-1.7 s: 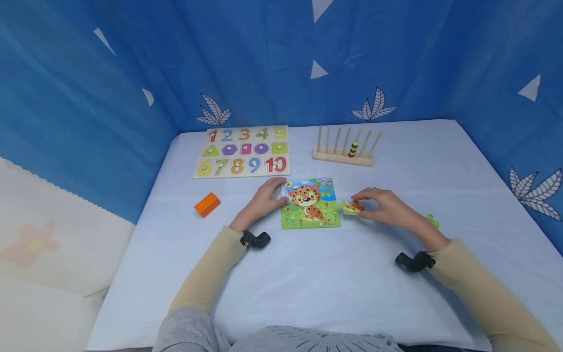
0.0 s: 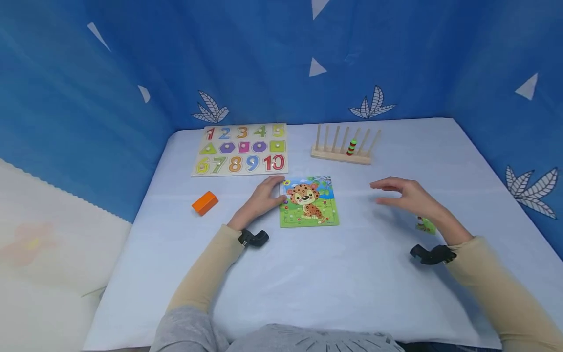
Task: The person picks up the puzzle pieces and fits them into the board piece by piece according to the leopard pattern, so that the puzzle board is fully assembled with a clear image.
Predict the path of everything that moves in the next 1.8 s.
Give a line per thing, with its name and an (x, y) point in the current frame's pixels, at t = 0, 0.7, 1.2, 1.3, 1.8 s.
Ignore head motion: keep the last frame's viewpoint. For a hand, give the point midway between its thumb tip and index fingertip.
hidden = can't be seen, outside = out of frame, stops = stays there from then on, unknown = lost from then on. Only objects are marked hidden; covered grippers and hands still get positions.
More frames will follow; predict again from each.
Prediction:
right hand: (375, 195) (440, 220) (436, 225) (434, 224) unknown

